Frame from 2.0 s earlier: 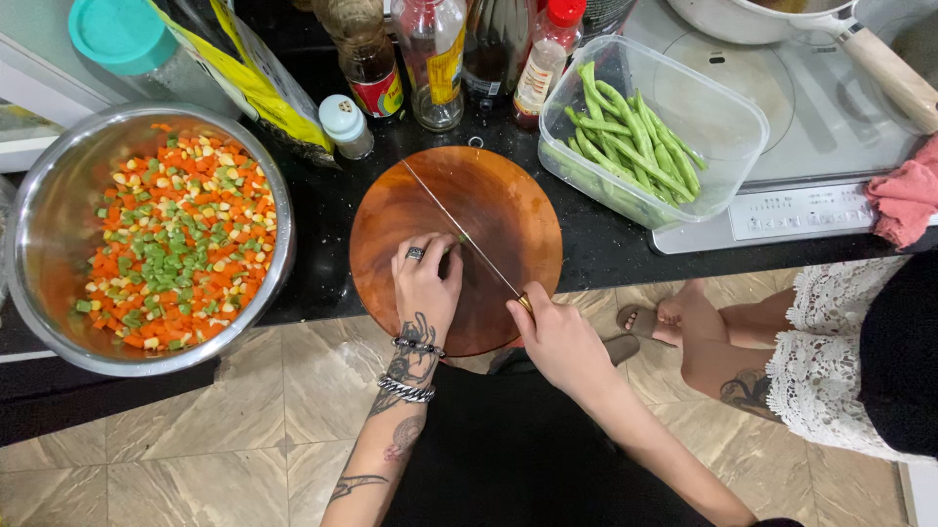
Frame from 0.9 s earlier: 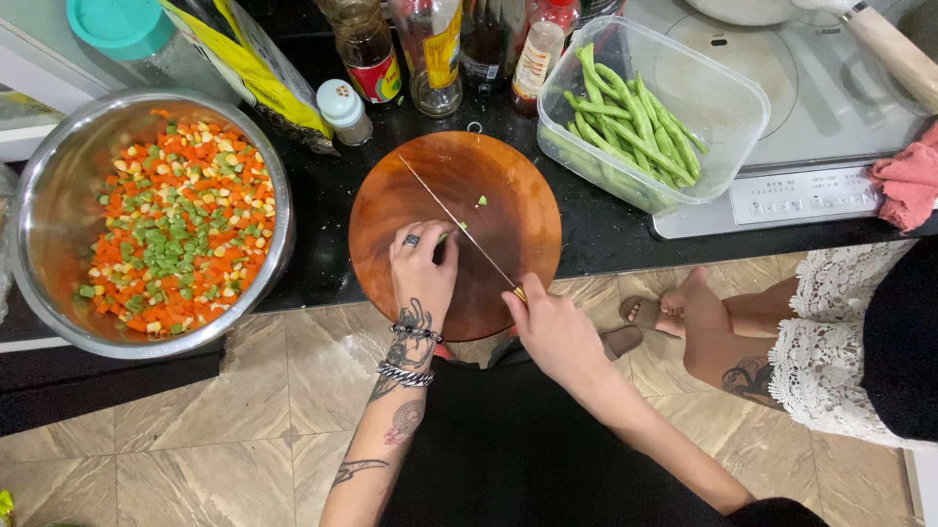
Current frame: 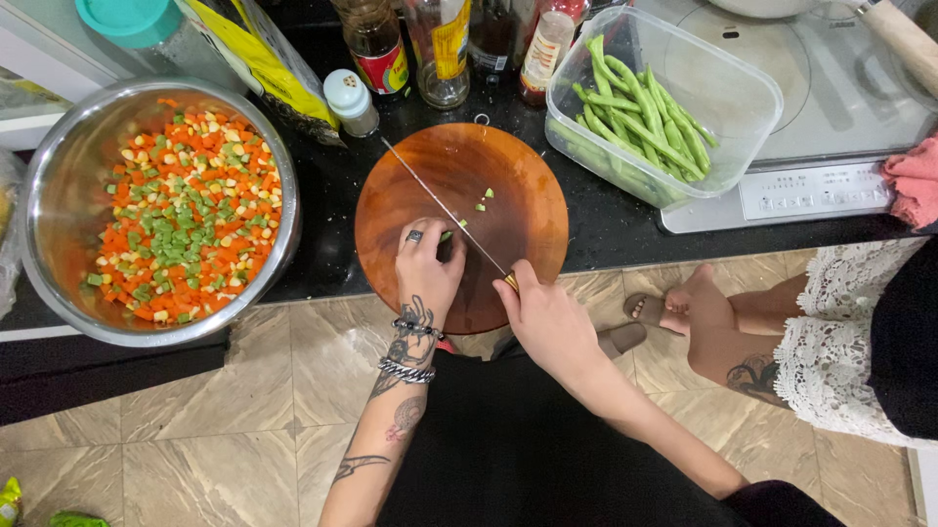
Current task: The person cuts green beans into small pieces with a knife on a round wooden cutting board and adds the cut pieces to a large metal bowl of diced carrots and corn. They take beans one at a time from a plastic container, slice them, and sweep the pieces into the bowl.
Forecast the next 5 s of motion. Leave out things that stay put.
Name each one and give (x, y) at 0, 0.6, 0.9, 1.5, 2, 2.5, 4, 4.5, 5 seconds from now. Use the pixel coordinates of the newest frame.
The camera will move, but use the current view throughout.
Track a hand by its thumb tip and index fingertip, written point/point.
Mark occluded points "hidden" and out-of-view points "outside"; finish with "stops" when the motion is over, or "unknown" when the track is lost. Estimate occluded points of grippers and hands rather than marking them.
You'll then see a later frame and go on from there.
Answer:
kitchen knife with wooden handle: (466, 233) (499, 229) (470, 231) (481, 247) (476, 236) (466, 228) (475, 243) (462, 224) (468, 238)
right hand: (500, 285)/(521, 282) (526, 283)/(545, 286) (495, 278)/(512, 275) (510, 301)/(530, 300) (506, 286)/(529, 281) (493, 274)/(514, 275) (503, 292)/(524, 292) (493, 275)/(509, 270) (492, 290)/(513, 290)

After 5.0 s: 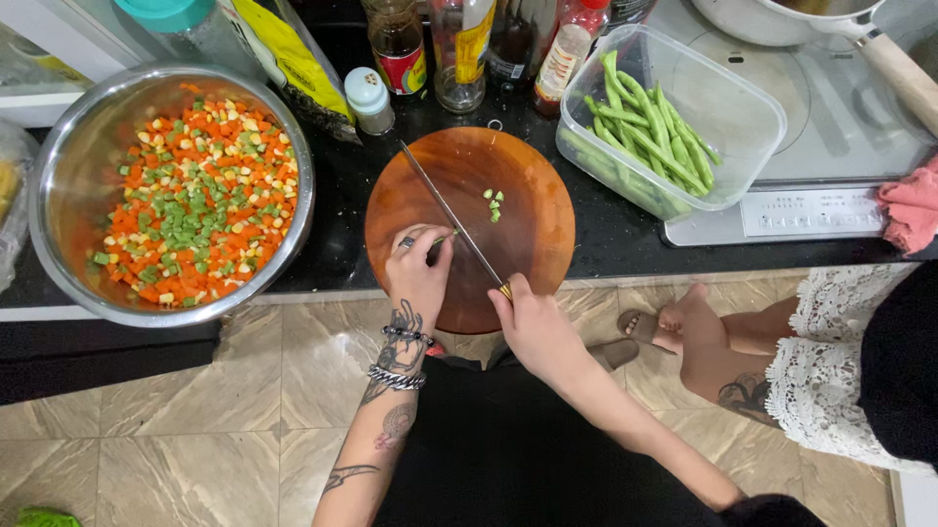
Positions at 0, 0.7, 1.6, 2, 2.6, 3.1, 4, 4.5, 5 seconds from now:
kitchen knife with wooden handle: (471, 242) (457, 229) (475, 224) (456, 231) (482, 231) (456, 232) (453, 226) (463, 244) (449, 231)
right hand: (492, 294)/(513, 295) (481, 279)/(498, 278) (496, 276)/(510, 277) (482, 281)/(498, 281) (502, 281)/(517, 282) (482, 285)/(505, 284) (477, 279)/(496, 278) (488, 295)/(508, 294) (475, 282)/(492, 282)

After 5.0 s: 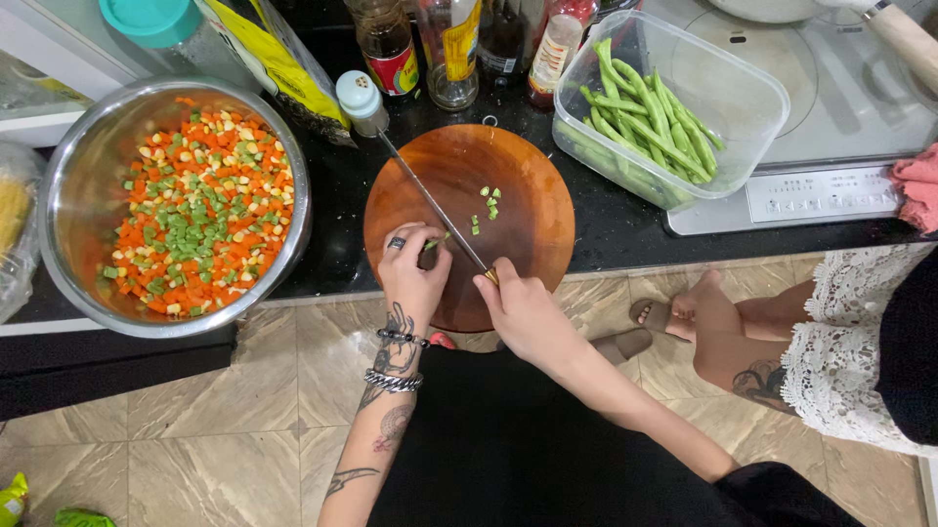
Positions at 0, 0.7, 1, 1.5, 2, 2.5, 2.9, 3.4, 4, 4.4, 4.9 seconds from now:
kitchen knife with wooden handle: (451, 230) (485, 241) (459, 226) (454, 230) (478, 226) (454, 232) (478, 241) (449, 230) (469, 243) (447, 231) (456, 245)
right hand: (480, 279)/(497, 279) (506, 290)/(527, 288) (485, 279)/(502, 280) (484, 283)/(502, 283) (502, 278)/(517, 279) (481, 282)/(500, 283) (503, 289)/(521, 288) (476, 280)/(496, 279) (494, 294)/(513, 295) (475, 286)/(494, 285) (482, 296)/(503, 296)

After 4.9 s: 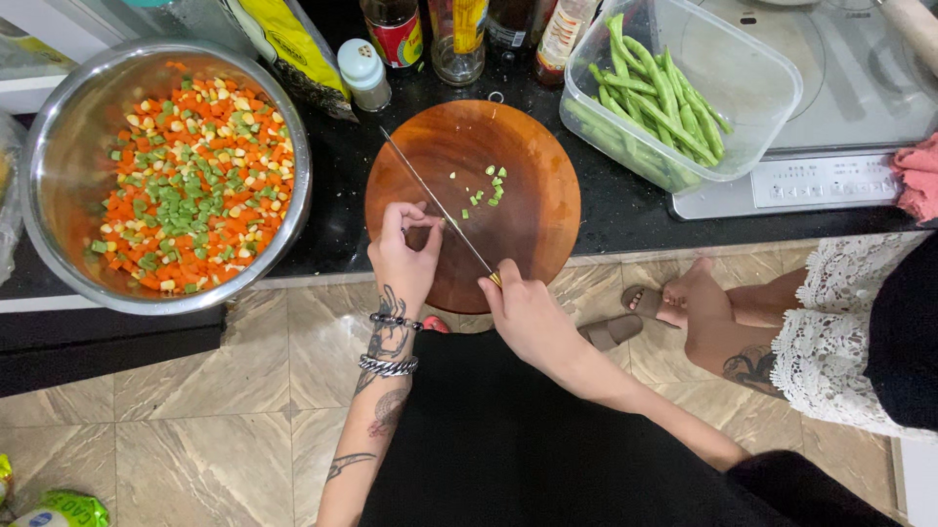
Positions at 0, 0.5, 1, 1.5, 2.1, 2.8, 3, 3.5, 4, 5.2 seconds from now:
kitchen knife with wooden handle: (456, 227) (485, 229) (496, 252) (543, 281) (549, 212) (483, 265) (479, 266) (296, 210) (297, 211) (455, 214)
chopped green bean pieces: (488, 187) (485, 196) (478, 204) (475, 193) (475, 193) (364, 178) (327, 173) (221, 159) hidden hidden
left hand: (437, 220)/(417, 216) (437, 224)/(429, 216) (504, 232)/(470, 203) (445, 194)/(433, 186) (477, 210)/(440, 164) (501, 210)/(487, 164) (500, 202)/(485, 155) (216, 118)/(165, 99) (236, 132)/(164, 112) (609, 153)/(611, 151)
right hand: (481, 279)/(501, 279) (524, 282)/(544, 268) (535, 301)/(555, 277) (602, 327)/(620, 300) (567, 259)/(556, 281) (482, 311)/(470, 331) (479, 308)/(463, 326) (311, 243)/(341, 240) (337, 232)/(341, 263) (523, 272)/(542, 247)

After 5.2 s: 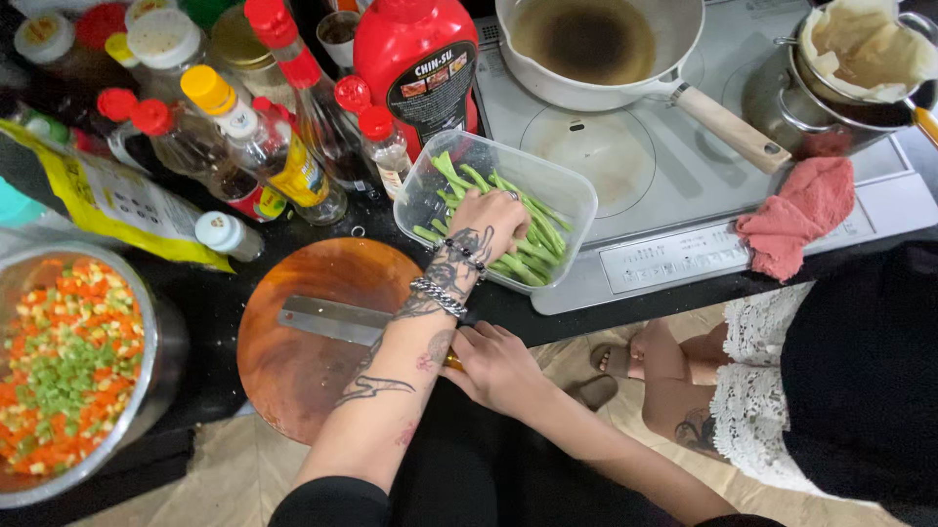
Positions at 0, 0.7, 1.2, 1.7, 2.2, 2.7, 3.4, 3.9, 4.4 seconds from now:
kitchen knife with wooden handle: (366, 326) (420, 287) (405, 300) (408, 293) (409, 301) (399, 295) (422, 306) (399, 296) (427, 321)
green bean: hidden (334, 317) (366, 334) (376, 338) stops
left hand: (516, 239)/(517, 237) (333, 322)/(323, 313) (387, 317)/(385, 306) (403, 317)/(398, 309) (406, 316)/(400, 305) (401, 314)/(394, 307) stops
right hand: (443, 371)/(456, 343) (468, 349)/(473, 333) (437, 353)/(456, 347) (437, 347)/(459, 343) (439, 357)/(464, 350) (430, 352)/(453, 343) (446, 359)/(469, 354) (424, 347)/(448, 337) (453, 372)/(477, 370)

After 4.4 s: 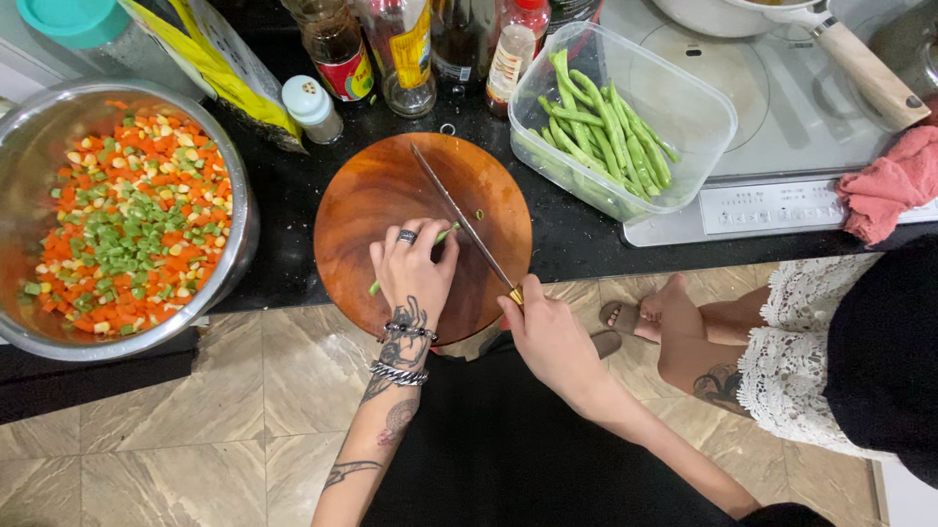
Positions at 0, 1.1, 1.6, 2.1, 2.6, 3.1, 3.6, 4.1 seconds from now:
kitchen knife with wooden handle: (481, 244) (487, 248) (453, 222) (466, 241) (468, 217) (439, 220) (478, 232) (439, 222)
green bean: (418, 256) (417, 261) (416, 261) (417, 261) (439, 243) stops
left hand: (449, 234)/(446, 228) (447, 246)/(448, 240) (445, 248)/(445, 244) (446, 245)/(447, 239) (443, 246)/(446, 235) (441, 244)/(438, 240) (438, 244)/(438, 238) (434, 250)/(431, 245)
right hand: (502, 299)/(525, 301) (505, 304)/(529, 306) (478, 281)/(501, 278) (492, 298)/(517, 297) (489, 271)/(511, 266) (469, 278)/(493, 270) (497, 288)/(521, 284) (468, 277)/(487, 268)

